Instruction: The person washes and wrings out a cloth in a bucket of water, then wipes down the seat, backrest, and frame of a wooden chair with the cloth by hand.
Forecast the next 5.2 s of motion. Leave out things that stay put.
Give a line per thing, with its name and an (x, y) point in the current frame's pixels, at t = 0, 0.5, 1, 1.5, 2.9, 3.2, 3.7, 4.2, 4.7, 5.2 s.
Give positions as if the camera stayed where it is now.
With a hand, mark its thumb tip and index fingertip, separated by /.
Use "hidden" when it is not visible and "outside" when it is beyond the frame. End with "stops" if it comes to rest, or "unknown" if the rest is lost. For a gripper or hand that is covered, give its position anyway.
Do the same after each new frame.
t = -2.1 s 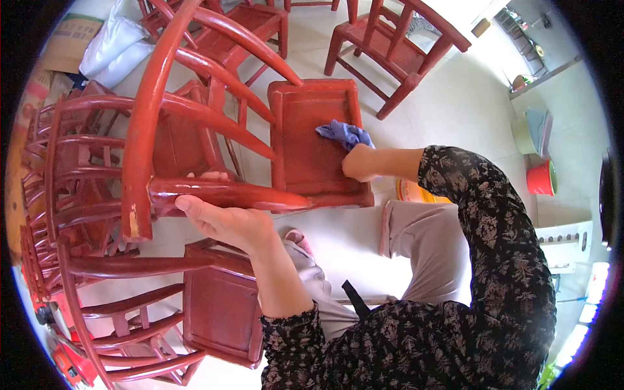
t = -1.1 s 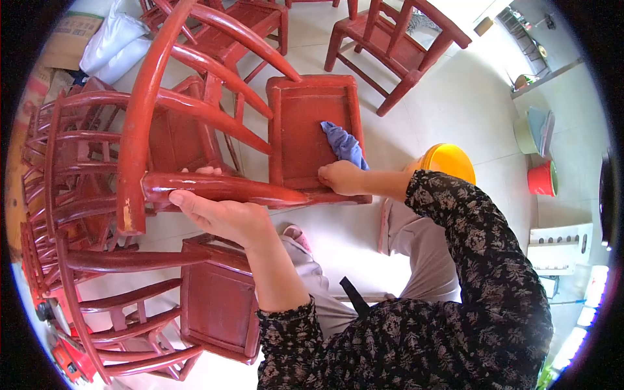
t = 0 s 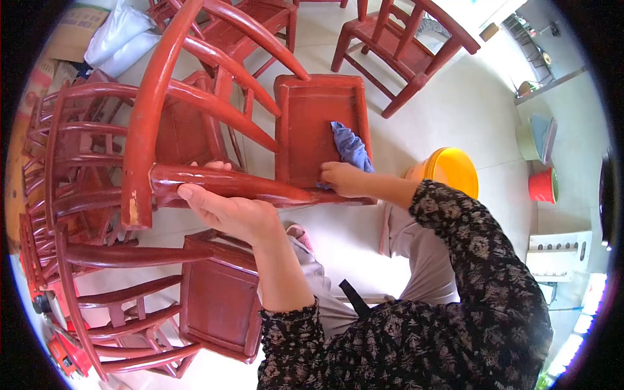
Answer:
red wooden chair: (282, 139) (282, 140) (286, 137) (287, 138) (287, 133) (288, 125) stops
blue cloth: (351, 147) (350, 145) (350, 146) (351, 149) (331, 149) (322, 114) (332, 108) (343, 115) (349, 132) (347, 120)
right hand: (331, 187)/(327, 185) (350, 188)/(345, 186) (347, 187)/(342, 185) (343, 196)/(339, 192) (330, 175)/(326, 154) (315, 133)/(310, 115) (329, 116)/(324, 104) (337, 121)/(343, 108) (345, 141)/(353, 131) (341, 118)/(349, 104)

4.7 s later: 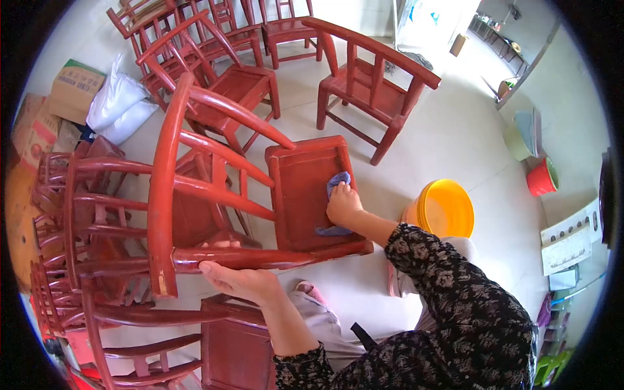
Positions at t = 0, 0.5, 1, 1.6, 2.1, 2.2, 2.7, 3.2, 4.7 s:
red wooden chair: (278, 202) (275, 205) (282, 207) (288, 199) (293, 209) (293, 211) (291, 214) (286, 223) (274, 236)
blue cloth: (337, 190) (334, 179) (347, 208) (350, 197) (353, 229) (353, 242) (362, 247) (354, 243) (235, 283)
left hand: (199, 266)/(210, 245) (197, 266)/(211, 246) (198, 265)/(210, 245) (200, 267)/(212, 242) (199, 265)/(210, 245) (198, 265)/(210, 246) (198, 265)/(209, 243) (196, 266)/(208, 243) (200, 296)/(203, 274)
right hand: (335, 200)/(341, 188) (328, 179)/(334, 164) (346, 207)/(346, 198) (341, 162)/(338, 155) (350, 214)/(361, 204) (356, 233)/(365, 227) (369, 231)/(359, 233) (356, 242)/(360, 230) (139, 247)/(168, 229)

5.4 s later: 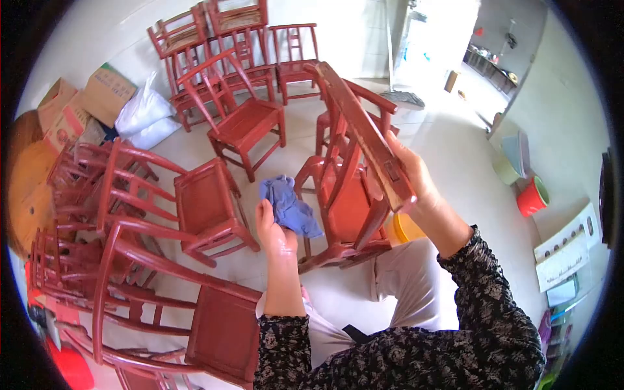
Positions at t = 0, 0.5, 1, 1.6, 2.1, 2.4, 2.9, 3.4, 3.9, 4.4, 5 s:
red wooden chair: (333, 195) (355, 177) (379, 180) (412, 152) (410, 158) (406, 160) (420, 166) (416, 169) (416, 172) (411, 170) (397, 168)
blue cloth: (288, 205) (429, 161) (368, 102) (366, 84) (362, 136) (387, 102) (400, 130) (397, 149) (408, 130) (399, 133) (369, 154)
left hand: (264, 200)/(270, 187) (436, 173)/(437, 159) (377, 83)/(376, 83) (367, 74)/(368, 76) (357, 126)/(361, 128) (392, 113)/(392, 109) (400, 147)/(398, 137) (396, 164)/(396, 158) (409, 144)/(407, 141) (403, 144)/(397, 141) (370, 157)/(365, 157)
right hand: (389, 136)/(372, 161) (431, 157)/(412, 152) (433, 147)/(409, 163) (452, 148)/(426, 159) (463, 147)/(431, 157) (465, 149)/(432, 158) (469, 156)/(439, 161) (475, 158)/(446, 161) (475, 156)/(446, 161) (474, 156)/(445, 160) (479, 160)/(448, 160)

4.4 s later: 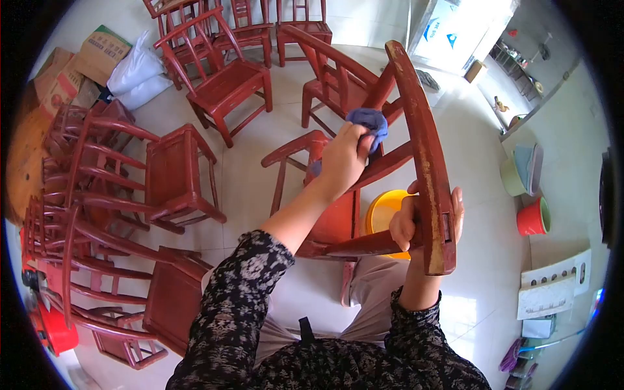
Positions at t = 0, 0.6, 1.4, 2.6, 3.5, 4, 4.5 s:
red wooden chair: (354, 190) (341, 179) (342, 165) (326, 167) (331, 171) (331, 174) (320, 175)
blue cloth: (369, 125) (337, 140) (341, 137) (310, 152) (316, 151) (319, 147) (312, 149)
left hand: (370, 140)/(364, 134) (337, 145)/(333, 143) (344, 141)/(341, 135) (308, 163)/(301, 156) (307, 167)/(311, 158) (330, 166)/(319, 143) (321, 162)/(313, 143)
right hand: (461, 190)/(412, 186) (470, 196)/(418, 186) (475, 204)/(414, 187) (464, 193)/(403, 183) (470, 196)/(401, 180) (459, 193)/(399, 181) (444, 167)/(387, 166)

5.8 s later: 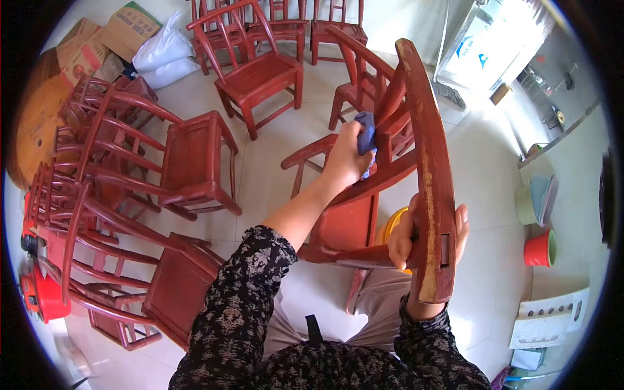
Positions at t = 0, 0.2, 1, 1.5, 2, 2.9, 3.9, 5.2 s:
blue cloth: (366, 135) (325, 179) (390, 121) (373, 133) (388, 121) (362, 183) (337, 197) (333, 182)
left hand: (370, 156)/(363, 132) (331, 172)/(329, 158) (396, 135)/(386, 110) (375, 151)/(368, 126) (374, 148)/(381, 126) (358, 209)/(363, 182) (322, 197)/(328, 194) (325, 196)/(333, 190)
right hand: (470, 203)/(413, 203) (479, 211)/(421, 206) (478, 209)/(420, 208) (482, 210)/(423, 209) (480, 208)/(420, 209) (488, 211)/(426, 205) (476, 219)/(434, 216) (483, 212)/(425, 211)

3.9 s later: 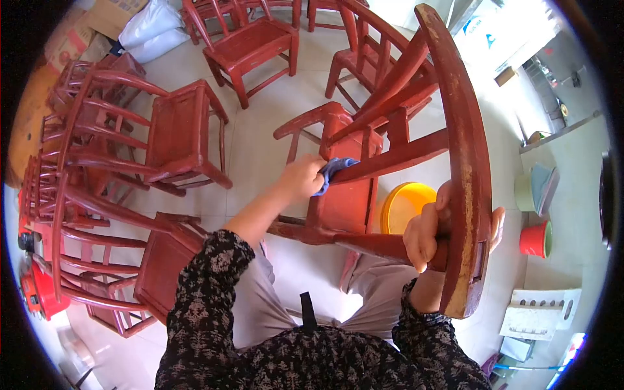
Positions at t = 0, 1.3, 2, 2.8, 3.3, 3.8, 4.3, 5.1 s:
red wooden chair: (363, 171) (368, 164) (368, 170) (390, 192) (407, 202) (425, 216) (456, 202) (454, 218)
blue cloth: (333, 172) (329, 155) (325, 161) (278, 162) (320, 219) (324, 220) (332, 245) (342, 280)
left hand: (317, 171)/(324, 168) (320, 170)/(329, 163) (312, 179)/(328, 165) (277, 183)/(287, 167) (303, 236)/(321, 222) (330, 244)/(332, 232) (323, 246)/(329, 237) (342, 271)/(348, 263)
right hand: (492, 213)/(447, 204) (510, 212)/(445, 203) (507, 209)/(441, 201) (496, 193)/(439, 190) (488, 193)/(440, 176) (494, 198)/(434, 173) (494, 203)/(425, 182) (499, 210)/(428, 189)

